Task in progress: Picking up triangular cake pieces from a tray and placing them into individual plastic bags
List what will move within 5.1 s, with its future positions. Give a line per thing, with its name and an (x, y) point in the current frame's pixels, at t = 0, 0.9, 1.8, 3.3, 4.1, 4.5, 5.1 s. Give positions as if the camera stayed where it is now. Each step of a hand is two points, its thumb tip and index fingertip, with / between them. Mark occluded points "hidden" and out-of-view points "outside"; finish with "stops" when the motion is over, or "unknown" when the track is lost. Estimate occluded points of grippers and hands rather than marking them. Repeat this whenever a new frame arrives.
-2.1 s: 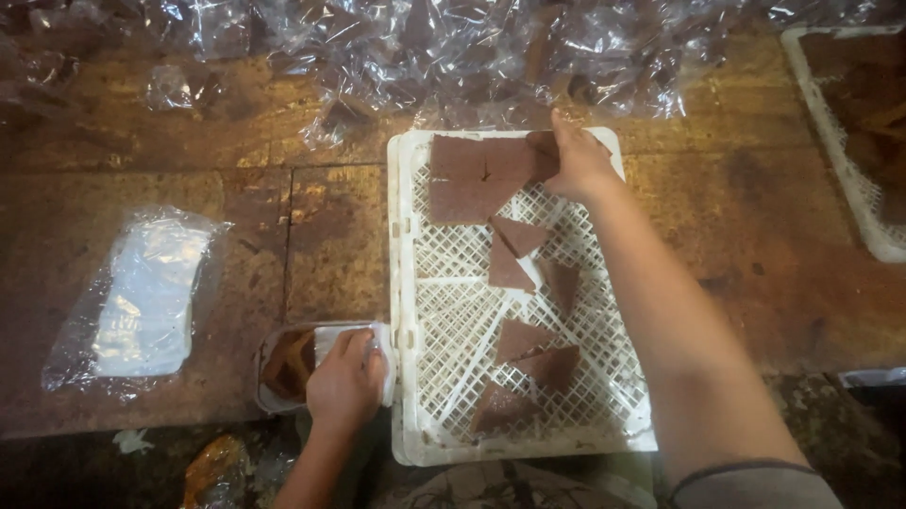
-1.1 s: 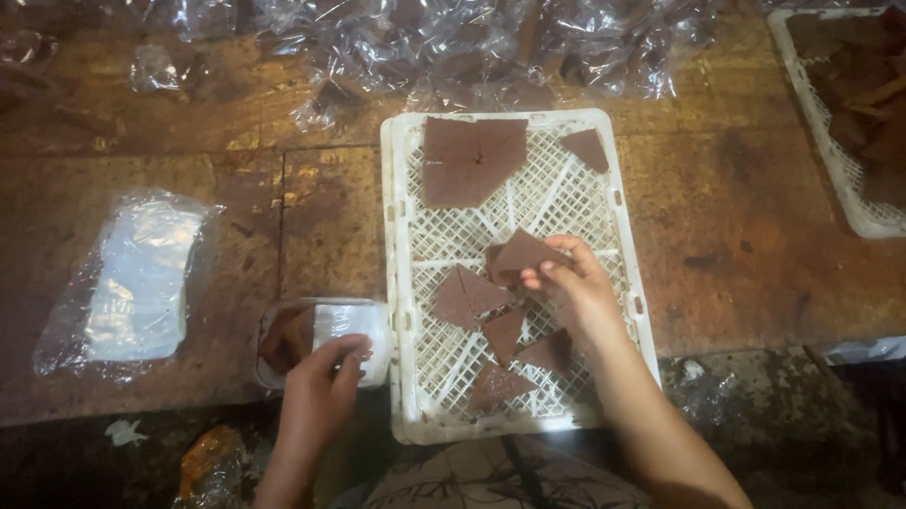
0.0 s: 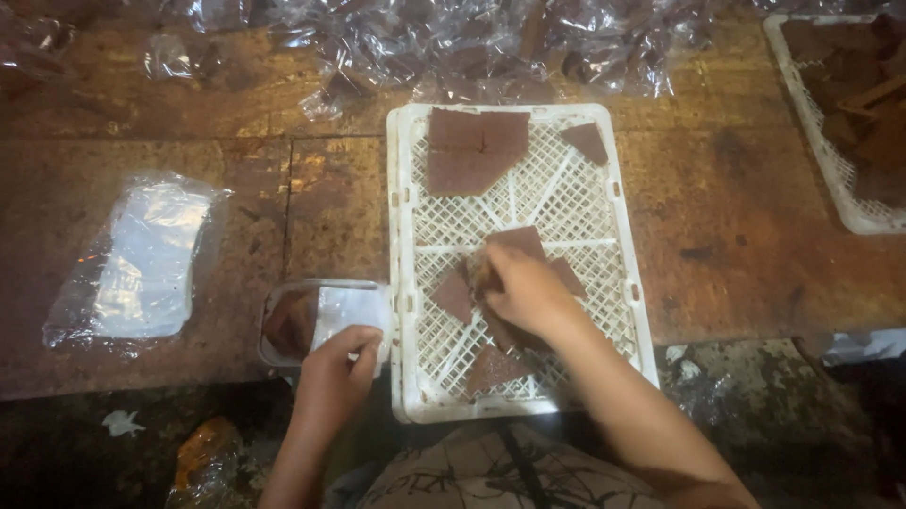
triangular brown cake piece: (550, 328) (550, 328) (550, 328) (550, 328) (554, 355) (514, 333) (424, 322)
triangular brown cake piece: (495, 322) hidden (436, 302) hidden hidden hidden hidden
triangular brown cake piece: (452, 294) (450, 284) hidden (411, 317) hidden hidden hidden
left hand: (372, 348)/(380, 338) (385, 355)/(374, 366) (476, 377)/(494, 348) (465, 395)/(477, 365) (373, 325)/(375, 299) (408, 352)/(417, 294) (429, 363)/(458, 322)
right hand: (493, 303)/(479, 272) (469, 327)/(443, 307) (441, 317)/(439, 290) (469, 356)/(427, 312) (562, 383)/(534, 333) (532, 353)/(521, 328) (455, 357)/(448, 348)

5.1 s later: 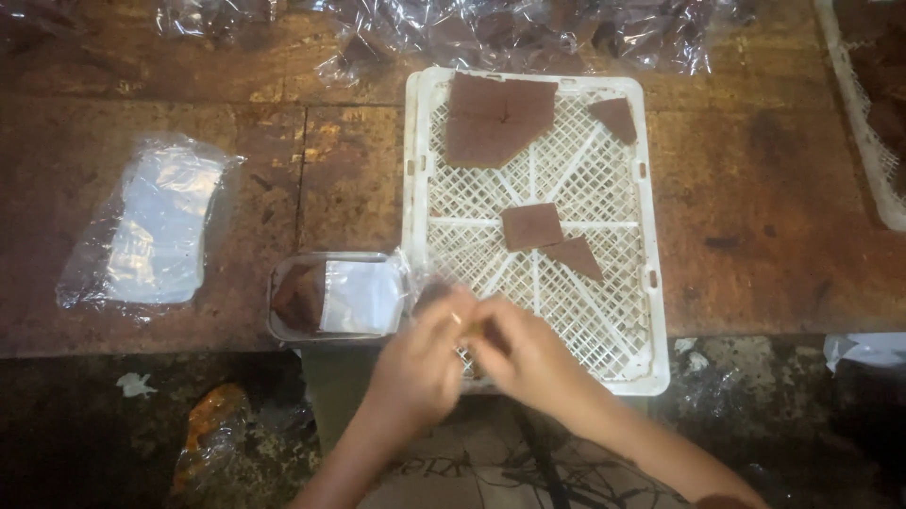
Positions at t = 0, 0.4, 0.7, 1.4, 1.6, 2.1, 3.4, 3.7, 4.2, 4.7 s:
white tray piled with cake pieces: (875, 96) (875, 96) (875, 96) (875, 96) (875, 96) (761, 132) (743, 241) stops
triangular brown cake piece: (575, 256) (573, 246) (545, 277) (471, 275) hidden hidden hidden hidden hidden hidden
square brown cake piece: (532, 226) (532, 226) (532, 226) (532, 226) (532, 226) (532, 226) (521, 242) (510, 261) (466, 293) hidden
small clear plastic bag: hidden hidden hidden (469, 283) (431, 241) (335, 134) stops
left hand: (442, 342)/(474, 301) (378, 318)/(383, 327) (386, 315)/(386, 302) (430, 352)/(460, 312) (384, 323)/(393, 288) (346, 318)/(349, 287) (360, 309)/(364, 291) (379, 322)/(398, 292) (454, 319)/(464, 266) (388, 321)/(377, 338)
right hand: (469, 337)/(463, 328) (565, 244)/(561, 215) (533, 294)/(537, 268) (523, 299)/(504, 234) (711, 183)/(779, 156) (766, 227)/(780, 229) (525, 266)/(517, 228) (517, 275)/(523, 254) (468, 309)/(463, 303) (506, 316)/(450, 294)

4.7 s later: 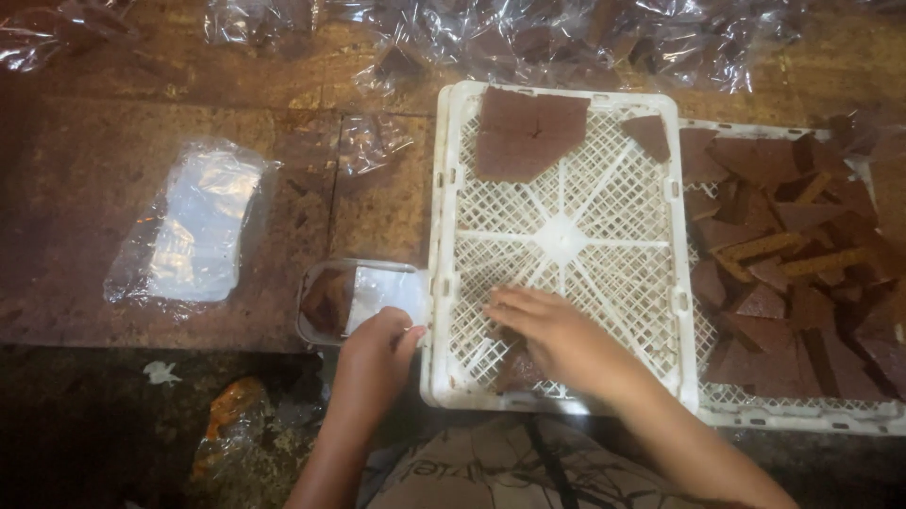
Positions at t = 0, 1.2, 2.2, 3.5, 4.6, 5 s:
triangular brown cake piece: (518, 368) (538, 356) (457, 314) hidden hidden hidden
triangular brown cake piece: hidden hidden hidden (539, 190) (548, 243) (543, 246)
left hand: (417, 331)/(405, 347) (407, 328)/(408, 319) (401, 328)/(420, 292) (396, 326)/(408, 315) (438, 326)/(433, 304) (396, 344)/(403, 331)
right hand: (536, 335)/(481, 309) (534, 378)/(521, 345) (496, 336)/(476, 313) (470, 241)/(465, 202) (540, 302)/(490, 285) (532, 262)/(559, 193)

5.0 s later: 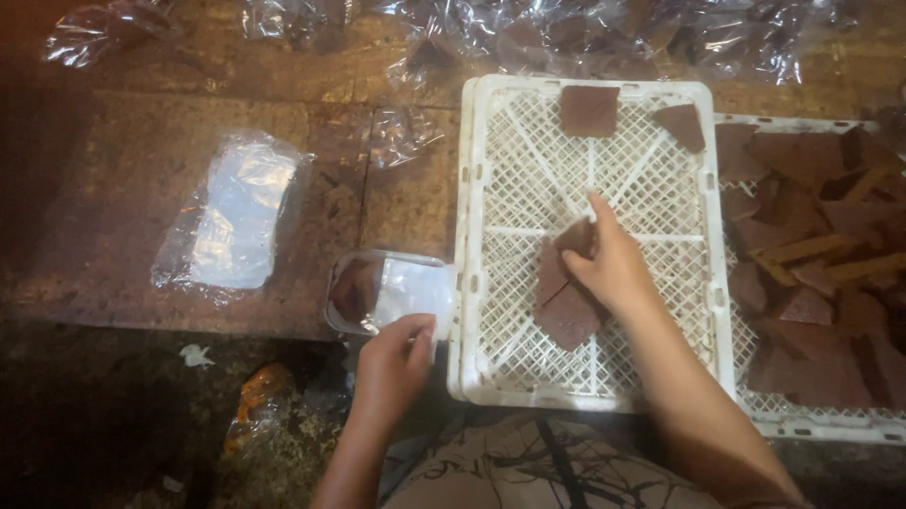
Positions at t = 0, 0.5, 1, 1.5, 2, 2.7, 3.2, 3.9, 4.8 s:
triangular brown cake piece: (575, 240) (462, 300) hidden hidden hidden hidden hidden hidden hidden
triangular brown cake piece: (551, 276) (551, 276) (527, 279) (460, 309) hidden hidden hidden hidden hidden
thick brown cake wedge: (571, 317) (571, 317) (571, 317) (571, 317) (571, 317) (587, 304) (582, 371) hidden hidden
triangular brown cake piece: hidden hidden hidden hidden hidden (574, 324) (574, 324) (539, 344) hidden
left hand: (425, 335)/(431, 323) (495, 351)/(524, 325) (464, 335)/(446, 320) (440, 324)/(442, 277) (449, 326)/(442, 301) (461, 338)/(472, 308) (533, 382)/(551, 366) (451, 339)/(465, 302) (475, 335)/(504, 314)
right hand: (564, 256)/(593, 187) (500, 344)/(493, 334) (514, 280)/(515, 227) (502, 351)/(459, 314) (683, 306)/(762, 256) (594, 318)/(609, 297) (594, 364)/(553, 336) (546, 358)/(534, 320) (569, 313)/(516, 294)

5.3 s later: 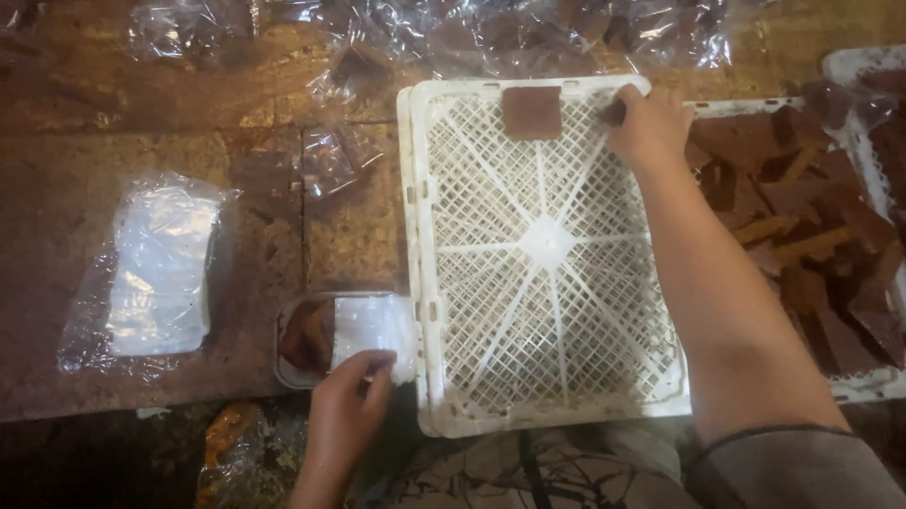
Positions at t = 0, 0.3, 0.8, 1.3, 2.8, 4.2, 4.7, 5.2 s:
stack of clear plastic bags: (161, 271) (161, 271) (161, 271) (161, 271) (161, 271) (143, 254) stops
blunt triangular brown cake piece: (614, 112) (528, 104) (453, 317) (456, 249) hidden hidden hidden hidden
square-cut brown cake piece: (531, 113) (523, 121) (486, 234) (486, 234) (492, 215) hidden hidden hidden
left hand: (384, 374)/(391, 360) (393, 362)/(395, 351) (414, 361)/(437, 299) (418, 357)/(413, 337) (403, 371)/(411, 368) (199, 311)/(197, 295) (187, 315)/(190, 303) (185, 317)/(182, 301)
right hand: (601, 125)/(615, 110) (552, 111)/(518, 94) (485, 329)/(472, 316) (522, 289)/(483, 265) (479, 229)/(493, 203) unknown

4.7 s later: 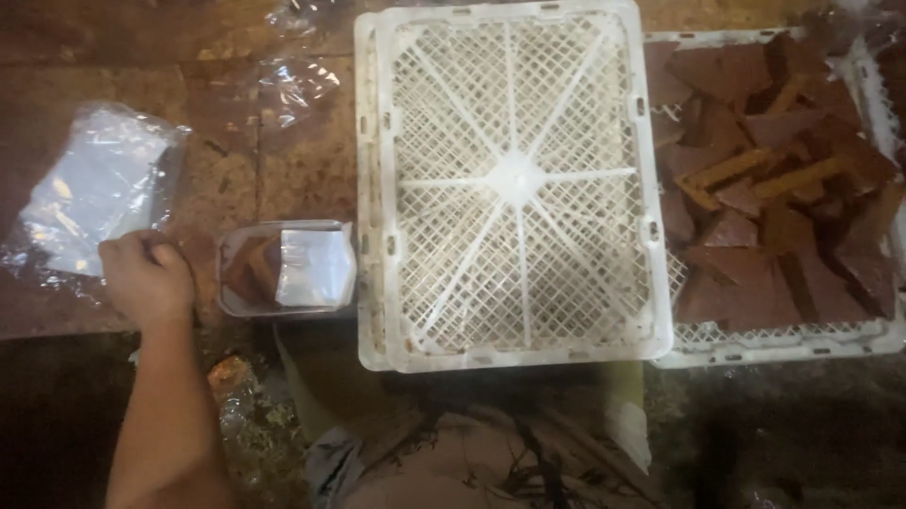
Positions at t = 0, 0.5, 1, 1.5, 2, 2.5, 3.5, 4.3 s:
white tray piled with cake pieces: (764, 191) (764, 191) (760, 188) (761, 125) (581, 194) (499, 179) stops
triangular brown cake piece: hidden hidden hidden hidden hidden (451, 249) (451, 249) (382, 257)
left hand: (152, 252)/(156, 241) (151, 255)/(149, 239) (439, 378)/(459, 311) (420, 375)/(461, 346) (408, 364)/(451, 339) (396, 400)/(411, 372) (338, 365)/(347, 367) (353, 302)/(358, 251)

